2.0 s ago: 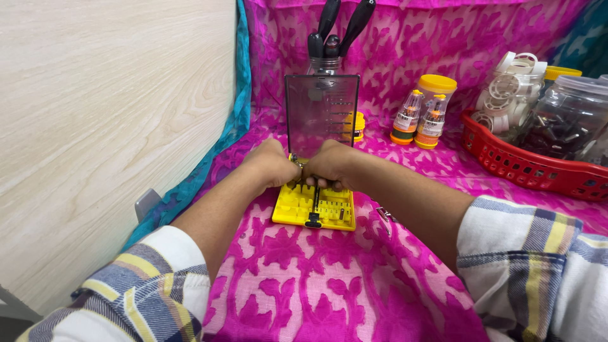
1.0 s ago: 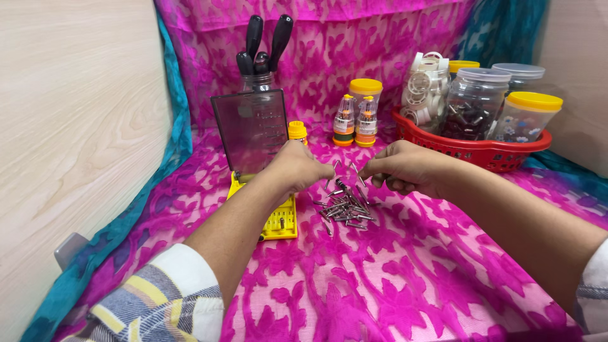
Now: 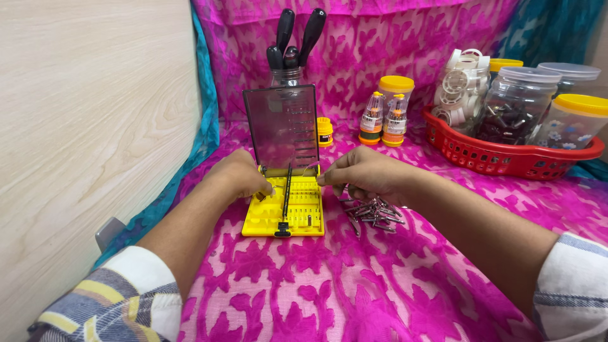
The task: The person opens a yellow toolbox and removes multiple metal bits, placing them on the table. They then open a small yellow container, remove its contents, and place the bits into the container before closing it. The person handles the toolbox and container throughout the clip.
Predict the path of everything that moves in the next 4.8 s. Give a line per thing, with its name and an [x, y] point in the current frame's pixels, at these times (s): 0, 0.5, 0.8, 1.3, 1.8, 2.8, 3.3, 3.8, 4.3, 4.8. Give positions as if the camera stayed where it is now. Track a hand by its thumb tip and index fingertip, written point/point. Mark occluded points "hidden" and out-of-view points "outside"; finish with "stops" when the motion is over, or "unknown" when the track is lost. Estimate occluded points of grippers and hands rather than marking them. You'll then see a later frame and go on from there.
yellow round bit holder with orange label: [393, 137] [393, 137] [393, 137] [393, 137] [393, 137] [393, 137] [406, 124] [369, 136] [343, 173] [342, 180]
clear conical cap with yellow tip: [397, 113] [397, 113] [397, 113] [397, 113] [397, 113] [397, 113] [410, 100] [385, 110] [372, 154] [373, 165]
black and orange screwdriver handle: [396, 116] [396, 116] [396, 116] [396, 116] [396, 116] [396, 116] [410, 103] [382, 115] [366, 157] [367, 168]
left hand: [269, 194]/[251, 185] [277, 176]/[259, 181] [344, 181]/[318, 183] [295, 162]/[287, 162] [252, 187]/[248, 198] [341, 115]/[336, 112] [377, 123]/[378, 124] [369, 148]/[343, 128] [341, 152]/[352, 160] [324, 160]/[346, 176]
right hand: [323, 182]/[325, 190] [335, 181]/[336, 189] [355, 170]/[347, 173] [384, 170]/[381, 172] [382, 162]/[380, 166] [412, 116]/[430, 102] [403, 119]/[419, 106] [378, 125]/[381, 120] [367, 148]/[364, 156] [366, 159]/[361, 161]

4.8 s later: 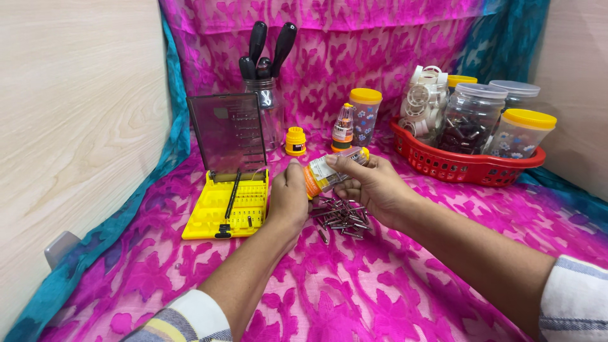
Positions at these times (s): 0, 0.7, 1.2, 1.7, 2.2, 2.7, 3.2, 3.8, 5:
yellow round bit holder with orange label: [312, 181] [307, 184] [316, 187] [312, 185] [309, 181] [304, 177] [309, 184] [282, 173] [305, 172]
clear conical cap with yellow tip: [339, 165] [338, 170] [347, 179] [344, 175] [351, 167] [385, 179] [433, 197] stops
black and orange screwdriver handle: [334, 168] [335, 173] [336, 181] [334, 177] [333, 171] [324, 161] [333, 168] [339, 160] [335, 197]
left hand: [295, 162]/[316, 178] [297, 165]/[317, 187] [302, 167]/[318, 187] [298, 169]/[315, 189] [294, 167]/[314, 185] [289, 169]/[308, 180] [294, 170]/[312, 184] [266, 160]/[290, 172] [289, 159]/[310, 163]
right hand: [334, 160]/[330, 163] [337, 187]/[331, 160] [340, 180]/[337, 178] [340, 170]/[341, 169] [360, 182]/[354, 159] [389, 188]/[404, 164] [351, 155]/[344, 156] [375, 145]/[369, 148] [381, 154]/[374, 139]

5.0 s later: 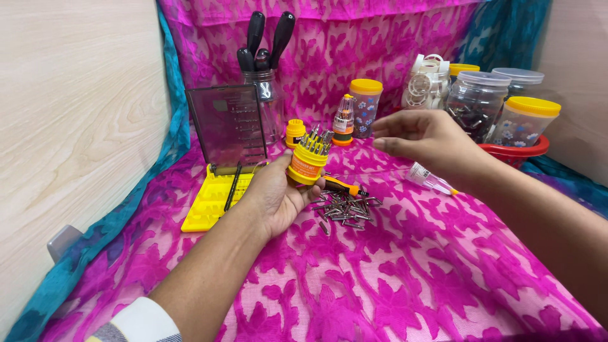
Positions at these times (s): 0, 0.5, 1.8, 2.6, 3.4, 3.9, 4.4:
yellow round bit holder with orange label: [307, 163] [305, 169] [304, 173] [357, 171] [370, 181] [357, 184] [362, 183]
left hand: [291, 152]/[313, 156] [286, 156]/[309, 161] [287, 164]/[307, 164] [338, 133]/[336, 131] [337, 157]/[329, 156] [350, 151]/[343, 154] [325, 153]/[319, 155]
right hand: [384, 145]/[377, 131] [337, 141]/[331, 137] [347, 141]/[346, 146] [351, 188]/[348, 175] [363, 196]/[364, 187] [350, 201]/[351, 191] [354, 199]/[354, 189]

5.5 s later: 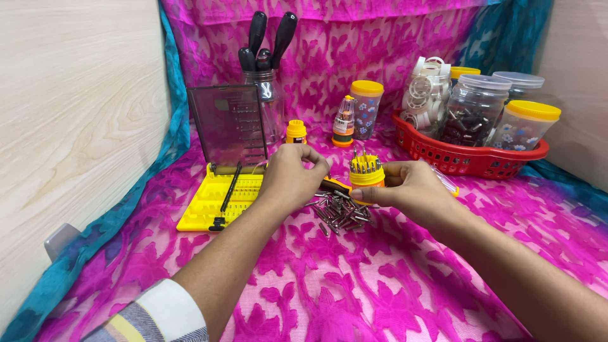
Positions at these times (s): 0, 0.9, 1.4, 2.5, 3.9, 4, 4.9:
yellow round bit holder with orange label: [367, 181] [365, 184] [355, 190] [344, 172] [311, 152] [313, 154] [311, 157]
left hand: [326, 163]/[319, 166] [325, 153]/[322, 155] [353, 161]/[349, 161] [325, 165]/[346, 170] [293, 139]/[315, 155] [297, 139]/[317, 157] [296, 143]/[315, 160]
right hand: [357, 197]/[359, 186] [355, 202]/[357, 186] [348, 211]/[348, 195] [344, 177]/[337, 178] [352, 159]/[348, 147] [348, 157]/[346, 146] [360, 168]/[361, 166]

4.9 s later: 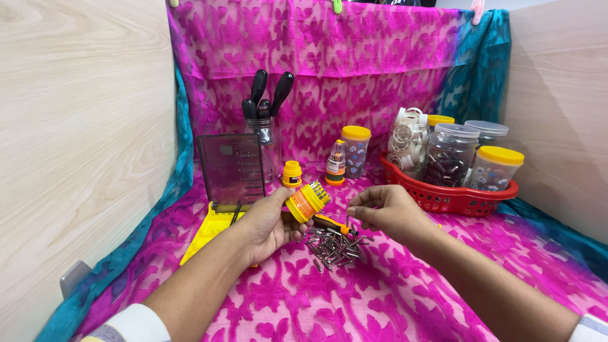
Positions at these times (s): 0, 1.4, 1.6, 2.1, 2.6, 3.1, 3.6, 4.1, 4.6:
yellow round bit holder with orange label: [306, 202] [321, 210] [323, 211] [314, 207] [315, 207] [323, 212] [303, 201] [322, 215] [315, 209]
left hand: [292, 190]/[310, 205] [308, 198]/[321, 208] [310, 199]/[322, 209] [298, 195]/[314, 206] [300, 196]/[313, 205] [309, 200]/[319, 208] [290, 194]/[303, 202] [308, 207]/[321, 213] [300, 204]/[312, 206]
right hand: [349, 212]/[350, 211] [337, 206]/[340, 203] [339, 206]/[339, 204] [354, 191]/[351, 195] [344, 198]/[344, 199] [341, 203]/[341, 204] [352, 206]/[353, 208] [339, 201]/[338, 203] [356, 205]/[353, 207]

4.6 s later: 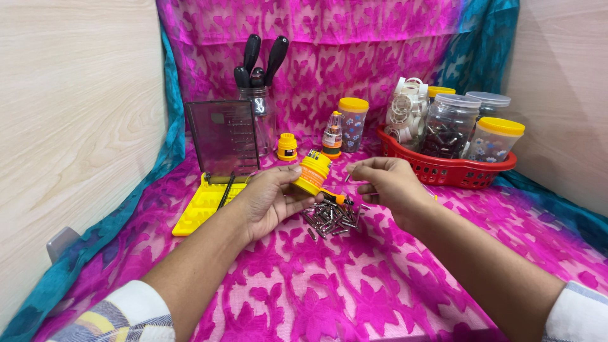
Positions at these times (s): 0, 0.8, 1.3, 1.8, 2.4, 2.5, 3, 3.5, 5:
yellow round bit holder with orange label: [312, 174] [335, 177] [333, 185] [348, 177] [341, 182] [340, 184] [350, 181] [339, 188] [345, 196]
left hand: [296, 168]/[309, 171] [321, 171]/[316, 149] [327, 166]/[317, 163] [319, 158]/[312, 165] [332, 166]/[329, 161] [330, 169]/[326, 164] [320, 160]/[316, 161] [328, 170]/[324, 168] [322, 161]/[322, 161]
right hand: [354, 169]/[351, 172] [334, 175]/[337, 164] [326, 188]/[330, 169] [344, 176]/[348, 166] [337, 181]/[339, 169] [337, 184]/[337, 171] [347, 178]/[347, 169] [339, 187]/[333, 177] [351, 192]/[338, 184]

